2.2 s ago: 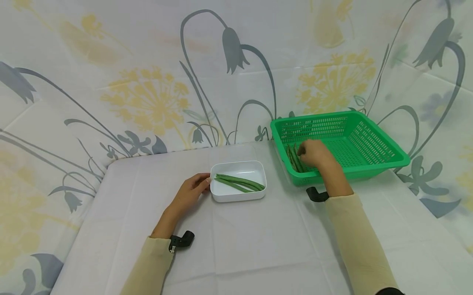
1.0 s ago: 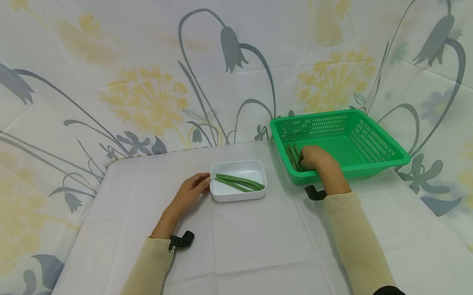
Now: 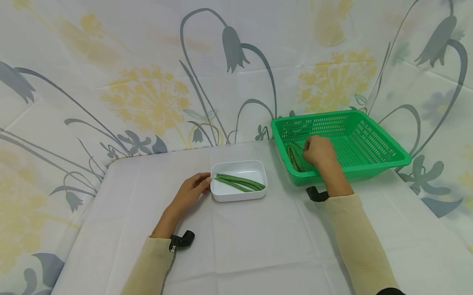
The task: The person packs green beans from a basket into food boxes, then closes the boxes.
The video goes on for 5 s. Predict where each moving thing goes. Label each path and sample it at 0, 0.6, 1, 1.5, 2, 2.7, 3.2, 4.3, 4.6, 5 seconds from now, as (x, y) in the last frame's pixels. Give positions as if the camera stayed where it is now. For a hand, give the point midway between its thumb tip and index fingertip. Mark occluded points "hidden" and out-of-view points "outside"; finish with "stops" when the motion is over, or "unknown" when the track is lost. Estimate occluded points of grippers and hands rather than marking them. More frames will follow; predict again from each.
green bean: (300, 147) (297, 138) (285, 138) (267, 145) (252, 158) (241, 170) (239, 173) stops
right hand: (309, 154) (306, 145) (296, 146) (281, 153) (267, 164) (254, 172) (249, 175) (250, 178) (252, 171) (264, 159)

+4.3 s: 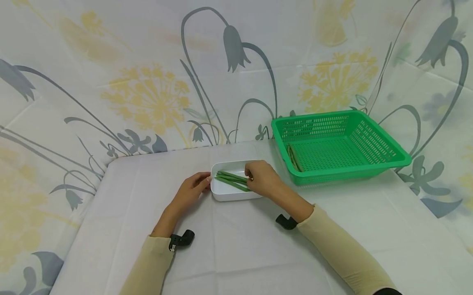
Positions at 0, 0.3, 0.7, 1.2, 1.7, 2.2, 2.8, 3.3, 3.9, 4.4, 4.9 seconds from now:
green bean: hidden hidden hidden hidden hidden hidden hidden (294, 155) (295, 157) (298, 154) (296, 145)
right hand: (250, 177) (253, 171) (264, 158) (282, 146) (292, 143) (293, 150) (295, 164) (299, 164) (304, 161) (308, 160) (307, 151)

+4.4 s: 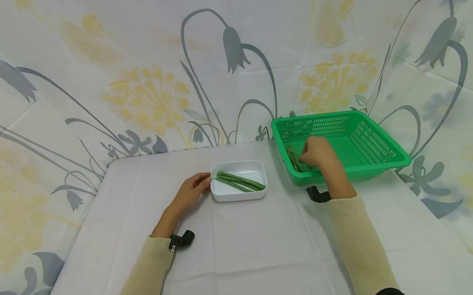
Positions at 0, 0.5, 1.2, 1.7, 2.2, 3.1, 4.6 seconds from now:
green bean: (298, 155) (296, 145) (270, 149) (252, 159) (241, 170) (236, 179) (239, 181)
right hand: (308, 160) (307, 152) (285, 155) (268, 164) (258, 173) (250, 183) (258, 168)

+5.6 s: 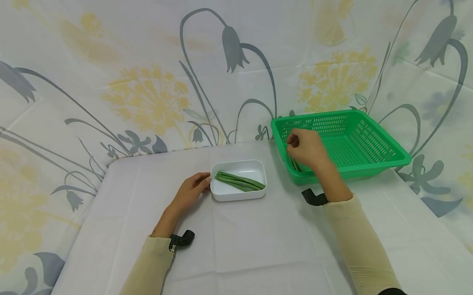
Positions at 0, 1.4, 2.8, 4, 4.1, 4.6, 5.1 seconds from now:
green bean: (297, 165) (297, 165) (294, 157) (295, 158) (296, 155) (296, 143) (286, 141)
right hand: (291, 146) (302, 163) (299, 164) (301, 160) (301, 159) (308, 154) (296, 149)

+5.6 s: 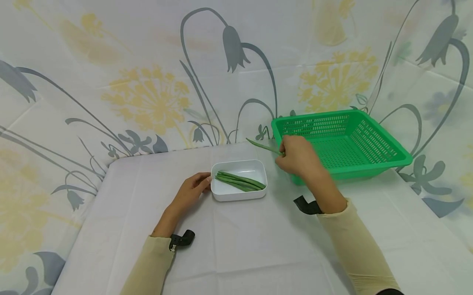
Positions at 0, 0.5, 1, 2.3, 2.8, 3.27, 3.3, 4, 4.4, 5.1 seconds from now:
green bean: (267, 148) (251, 161) (239, 171) (236, 177) stops
right hand: (284, 156) (269, 167) (258, 175) (253, 181) (254, 182) (256, 172) (257, 171) (277, 151) (287, 145) (291, 151)

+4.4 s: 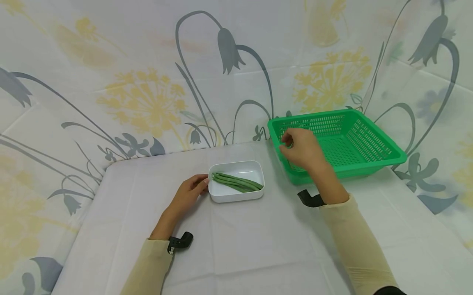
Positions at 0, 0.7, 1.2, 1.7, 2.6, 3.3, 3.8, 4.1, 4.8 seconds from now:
green bean: (287, 156) (287, 156) (287, 156) (287, 156) (288, 158) (287, 154) (286, 147) (288, 144) (273, 145)
right hand: (284, 145) (288, 152) (288, 156) (292, 164) (291, 160) (291, 157) (293, 152) (295, 147) (283, 147)

